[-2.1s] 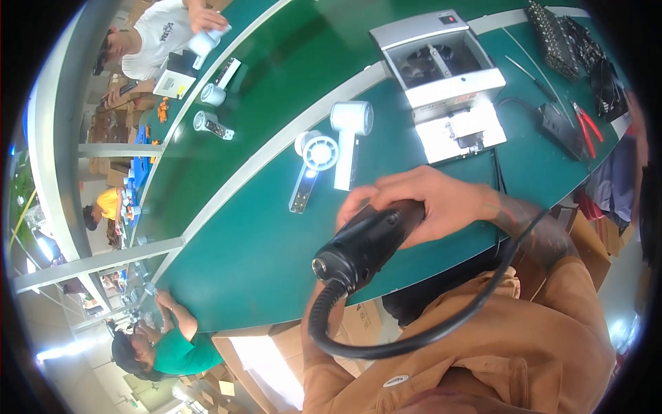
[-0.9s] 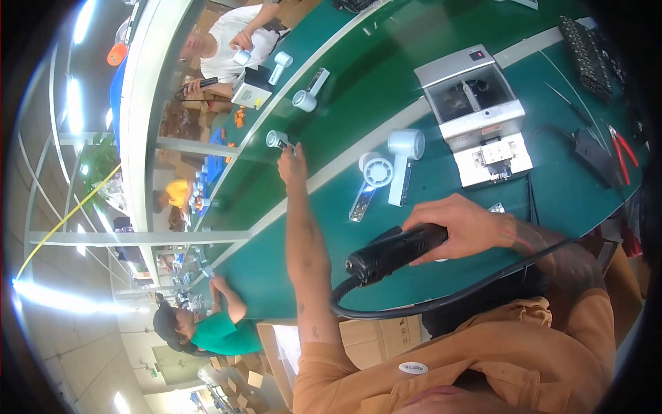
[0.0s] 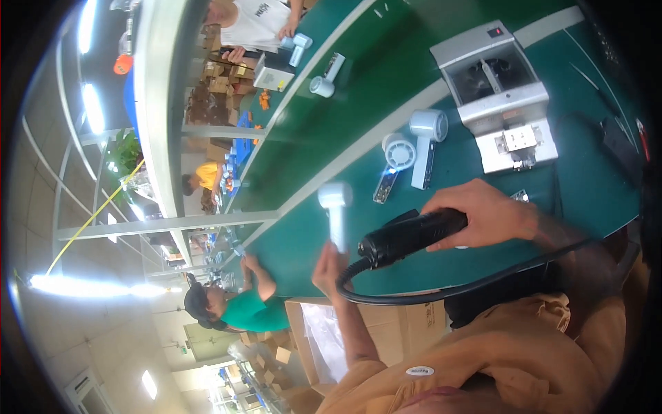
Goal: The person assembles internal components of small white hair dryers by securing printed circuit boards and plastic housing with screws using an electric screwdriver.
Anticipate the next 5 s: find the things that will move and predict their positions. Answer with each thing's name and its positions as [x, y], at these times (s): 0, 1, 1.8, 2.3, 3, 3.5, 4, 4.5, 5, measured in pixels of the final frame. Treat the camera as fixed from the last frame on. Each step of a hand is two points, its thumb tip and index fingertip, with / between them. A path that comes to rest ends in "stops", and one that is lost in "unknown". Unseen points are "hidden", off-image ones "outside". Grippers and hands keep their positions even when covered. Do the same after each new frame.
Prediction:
black electric screwdriver: [412, 235] [456, 145] [464, 147] [483, 135] [452, 139] [446, 143] [442, 143] [468, 150] [639, 193]
small white hair dryer with exposed circuit board: [518, 197] [464, 238] [337, 142] stops
small white hair dryer with exposed circuit board: [336, 212] [381, 243] [381, 243] [381, 243] [467, 239] [467, 235] [463, 233] [461, 236] [483, 227]
left hand: [334, 247]/[331, 239] [439, 263]/[434, 233] [322, 147]/[300, 132] [357, 241]/[381, 216] [451, 252]/[445, 223] [454, 252]/[456, 238] [451, 251]/[450, 237] [456, 248]/[455, 231] [490, 230]/[492, 218]
right hand: [435, 251]/[432, 221] [462, 196]/[453, 172] [463, 203]/[449, 165] [465, 193]/[451, 161] [456, 195]/[442, 144] [453, 199]/[444, 159] [453, 200]/[445, 163] [477, 196]/[453, 119] unknown

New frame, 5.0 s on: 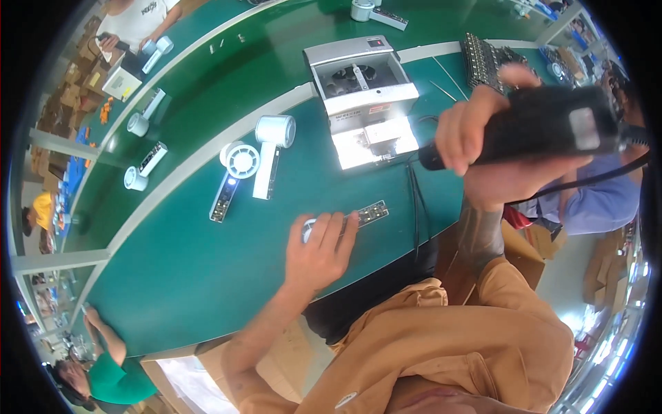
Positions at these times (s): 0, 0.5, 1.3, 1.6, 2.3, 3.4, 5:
black electric screwdriver: [528, 126] [443, 64] [429, 91] [407, 88] [426, 111] [436, 62] [415, 96]
small white hair dryer with exposed circuit board: [352, 219] [348, 201] [341, 197] [339, 196] hidden [339, 194] hidden
left hand: [350, 230]/[351, 216] [346, 214]/[349, 199] [341, 214]/[343, 198] [340, 211]/[343, 197] unknown
right hand: [591, 176]/[505, 48] [510, 94]/[387, 45] [498, 98]/[383, 62] [470, 89]/[368, 70] [491, 128]/[377, 104] [486, 71]/[396, 35] [469, 109]/[368, 90]

